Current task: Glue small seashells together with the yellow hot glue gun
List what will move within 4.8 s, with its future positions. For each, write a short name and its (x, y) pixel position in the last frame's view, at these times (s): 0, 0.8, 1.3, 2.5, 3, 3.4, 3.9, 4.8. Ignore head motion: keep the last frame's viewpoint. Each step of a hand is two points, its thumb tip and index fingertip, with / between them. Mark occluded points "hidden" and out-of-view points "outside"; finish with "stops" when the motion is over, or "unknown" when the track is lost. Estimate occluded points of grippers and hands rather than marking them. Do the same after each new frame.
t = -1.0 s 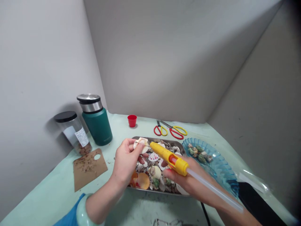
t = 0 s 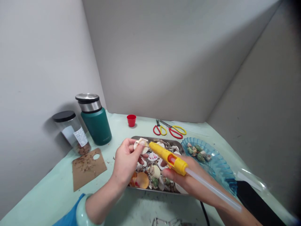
yellow hot glue gun: (171, 159) (171, 159) (169, 161) (170, 178) stops
white scallop shell with metal pin: (142, 146) (142, 146) (142, 147) (150, 153) (156, 159) (157, 160) (157, 162) (160, 160)
left hand: (145, 142)/(140, 144) (145, 143)/(141, 144) (149, 144)/(143, 146) (154, 149)/(147, 149) (160, 154)/(153, 153) (161, 155)/(161, 158) (162, 156)/(160, 159) (156, 152)/(158, 150)
right hand: (163, 170)/(166, 171) (164, 169)/(166, 171) (161, 172)/(166, 173) (169, 170)/(170, 167) (164, 159)/(168, 169) (166, 159)/(170, 170) (166, 158)/(172, 171) (169, 157)/(170, 166)

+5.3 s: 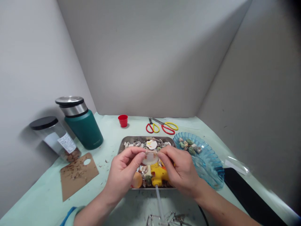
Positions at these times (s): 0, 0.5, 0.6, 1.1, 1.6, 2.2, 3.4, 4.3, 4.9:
white scallop shell with metal pin: (150, 158) (150, 159) (150, 159) (150, 161) (149, 162) (149, 162) (149, 166) (149, 167) (148, 161)
left hand: (145, 153)/(147, 152) (144, 154)/(147, 154) (144, 154)/(147, 154) (144, 151)/(147, 154) (145, 150)/(148, 153) (147, 153)/(148, 154) (151, 158)/(149, 159) (151, 157)/(149, 160) (152, 157)/(147, 152)
right hand: (161, 155)/(161, 163) (159, 153)/(161, 163) (159, 153)/(161, 163) (157, 152)/(161, 164) (156, 152)/(161, 164) (156, 154)/(161, 165) (154, 159)/(154, 164) (153, 160)/(151, 162) (155, 157)/(156, 159)

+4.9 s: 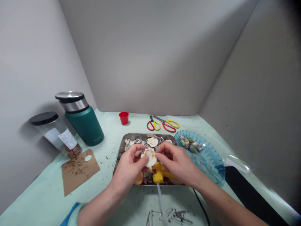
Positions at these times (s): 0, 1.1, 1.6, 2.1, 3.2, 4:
left hand: (154, 154)/(148, 150) (150, 151)/(150, 154) (150, 152)/(149, 155) (150, 152)/(149, 156) (153, 152)/(152, 151) (145, 147)/(145, 148)
right hand: (157, 154)/(158, 157) (155, 156)/(158, 161) (157, 151)/(158, 163) (156, 155)/(159, 162) (157, 155)/(159, 160) (160, 149)/(161, 155)

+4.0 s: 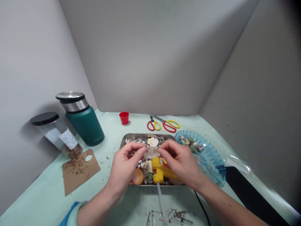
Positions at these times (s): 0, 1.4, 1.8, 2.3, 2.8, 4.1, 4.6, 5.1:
white scallop shell with metal pin: (151, 153) (196, 133) (198, 139) (198, 139) (198, 139) (197, 140) (195, 139) (194, 139)
left hand: (146, 147)/(145, 148) (148, 149)/(147, 150) (149, 150)/(149, 152) (134, 146)/(137, 160) (121, 153)/(124, 152) (148, 152)/(145, 164) (149, 154)/(147, 164) (150, 139)/(148, 151)
right hand: (160, 149)/(161, 155) (201, 131)/(203, 134) (204, 138)/(205, 136) (214, 141)/(215, 147) outside/(253, 217) (202, 139)/(204, 136) (203, 141)/(205, 140) (200, 138)/(204, 137)

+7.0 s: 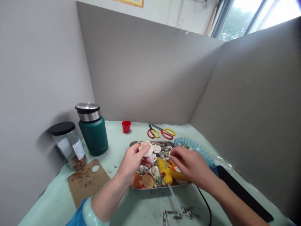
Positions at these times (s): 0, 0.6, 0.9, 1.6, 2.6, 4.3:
yellow hot glue gun: (168, 173) (176, 163) (188, 146) hidden (175, 163) hidden
white scallop shell with metal pin: (146, 149) (148, 149) (153, 149) (152, 148) (154, 151) (155, 150)
left hand: (151, 144)/(151, 149) (154, 145)/(152, 149) (159, 145)/(157, 150) (156, 144)/(155, 147) (158, 147)/(156, 150) (159, 149)/(158, 151)
right hand: (171, 157)/(172, 160) (186, 166)/(177, 157) (188, 156)/(185, 160) unknown

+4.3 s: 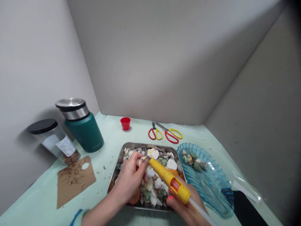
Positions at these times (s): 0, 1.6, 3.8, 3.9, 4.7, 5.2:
yellow hot glue gun: hidden (169, 180) (172, 179) (170, 181) (161, 189) (161, 189)
white scallop shell with metal pin: (143, 161) (143, 162) (142, 161) (142, 161) (149, 168) (152, 171)
left hand: (148, 160)/(147, 162) (148, 158)/(147, 162) (146, 156)/(142, 158) (145, 155)/(141, 158) (153, 162)/(150, 165) (156, 164)/(153, 169)

